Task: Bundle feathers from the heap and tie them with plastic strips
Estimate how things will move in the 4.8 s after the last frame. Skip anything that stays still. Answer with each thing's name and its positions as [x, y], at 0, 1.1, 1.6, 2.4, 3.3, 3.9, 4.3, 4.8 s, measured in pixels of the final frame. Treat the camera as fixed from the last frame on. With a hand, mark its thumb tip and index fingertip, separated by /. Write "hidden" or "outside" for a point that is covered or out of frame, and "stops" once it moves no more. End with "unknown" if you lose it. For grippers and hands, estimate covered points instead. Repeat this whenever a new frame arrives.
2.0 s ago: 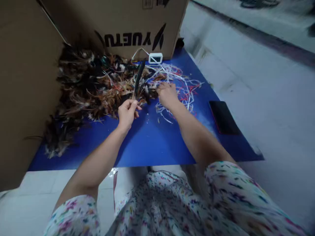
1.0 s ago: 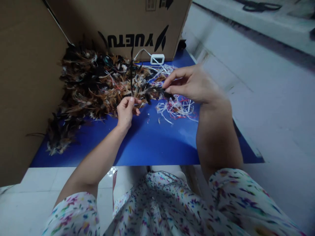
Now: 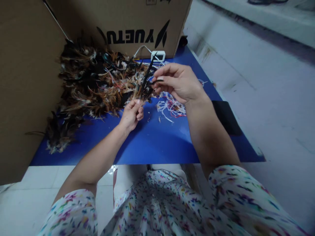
bunch of black feathers: [146, 77] [145, 78] [147, 75] [147, 77] [128, 74] [130, 76] stops
left hand: [143, 98]/[139, 104] [141, 98]/[139, 102] [142, 98]/[141, 102] [143, 98]/[141, 102] [133, 94]/[132, 98] stops
right hand: [153, 80]/[155, 77] [138, 92]/[144, 94] [138, 93]/[144, 94] [141, 92]/[145, 94] [151, 99]/[146, 96] [146, 100]/[142, 102] [138, 106]/[140, 108] [140, 103]/[141, 105]

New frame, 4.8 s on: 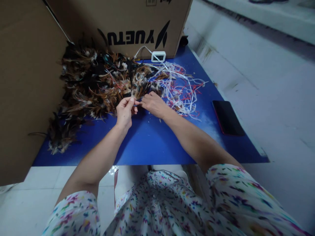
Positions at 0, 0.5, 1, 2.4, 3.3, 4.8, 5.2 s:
bunch of black feathers: [131, 76] [131, 76] [133, 77] [140, 78] [159, 83] [163, 85] [163, 86]
black feather: hidden hidden hidden [212, 39] [185, 87] hidden hidden
left hand: [135, 95]/[134, 100] [135, 96]/[135, 100] [136, 97]/[136, 100] [142, 100]/[140, 103] [154, 108]/[150, 110] [158, 113]/[153, 113] [157, 112]/[153, 116]
right hand: [140, 104]/[141, 106] [155, 97]/[150, 99] [154, 101]/[154, 100] [175, 58]/[179, 60] [160, 94]/[164, 97] [152, 104]/[159, 109] [153, 106]/[158, 108]

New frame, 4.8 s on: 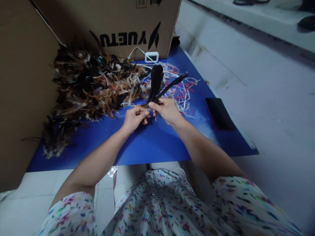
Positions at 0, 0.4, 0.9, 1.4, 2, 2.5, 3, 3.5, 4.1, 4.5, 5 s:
bunch of black feathers: [156, 85] [156, 86] [117, 76] [122, 75] [126, 75] [126, 76] [127, 76] [127, 77] [106, 71] [104, 70] [98, 69]
left hand: [153, 112]/[148, 113] [152, 111]/[148, 115] [128, 96]/[129, 99] [131, 97]/[131, 101] [134, 98]/[133, 102] [134, 97]/[133, 102] [135, 97]/[134, 102] [134, 97]/[133, 102] [120, 93]/[121, 97] [119, 92]/[120, 96] [116, 92]/[117, 95]
right hand: [146, 104]/[153, 109] [147, 106]/[153, 107] [146, 95]/[143, 95] unknown

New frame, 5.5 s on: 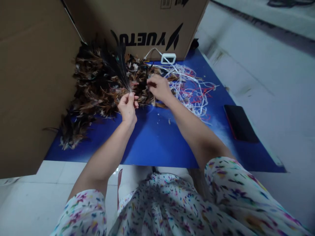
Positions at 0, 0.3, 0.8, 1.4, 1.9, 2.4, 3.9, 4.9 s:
bunch of black feathers: [120, 69] [126, 69] [143, 73] [151, 77] [157, 78] [161, 78] [156, 78] [158, 78]
black feather: hidden [178, 57] [173, 77] [194, 59] [179, 68] [177, 70] hidden hidden
left hand: [133, 91]/[133, 94] [137, 92]/[138, 96] [147, 96]/[147, 101] [153, 99]/[150, 104] [157, 102]/[154, 107] [159, 103]/[155, 108] [154, 101]/[152, 105] [160, 106]/[158, 109]
right hand: [147, 85]/[145, 86] [170, 65]/[168, 69] [170, 77]/[177, 81] [185, 59]/[188, 68] [170, 68]/[176, 74] [166, 72]/[173, 77] [156, 92]/[161, 94] [154, 95]/[160, 98]

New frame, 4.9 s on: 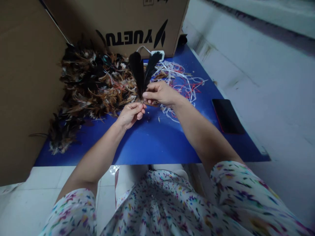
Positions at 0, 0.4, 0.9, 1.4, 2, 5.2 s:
left hand: [146, 104]/[145, 107] [142, 101]/[142, 104] stops
right hand: [139, 95]/[146, 97] [154, 97]/[156, 97] [157, 98]/[156, 98] [158, 88]/[159, 86] [139, 91]/[147, 89] unknown

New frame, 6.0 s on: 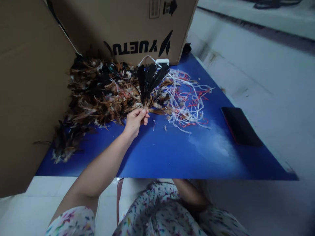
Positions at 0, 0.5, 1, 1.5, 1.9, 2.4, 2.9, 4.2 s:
bunch of black feathers: [148, 84] [160, 85] [169, 93] [174, 94] [174, 93] [172, 95] [173, 96] [112, 78]
left hand: [149, 108]/[148, 113] [155, 111]/[153, 116] [161, 117]/[157, 123] [165, 125]/[162, 124] [165, 124]/[162, 126] [163, 124]/[163, 127] [163, 122]/[160, 126] [122, 96]/[126, 106]

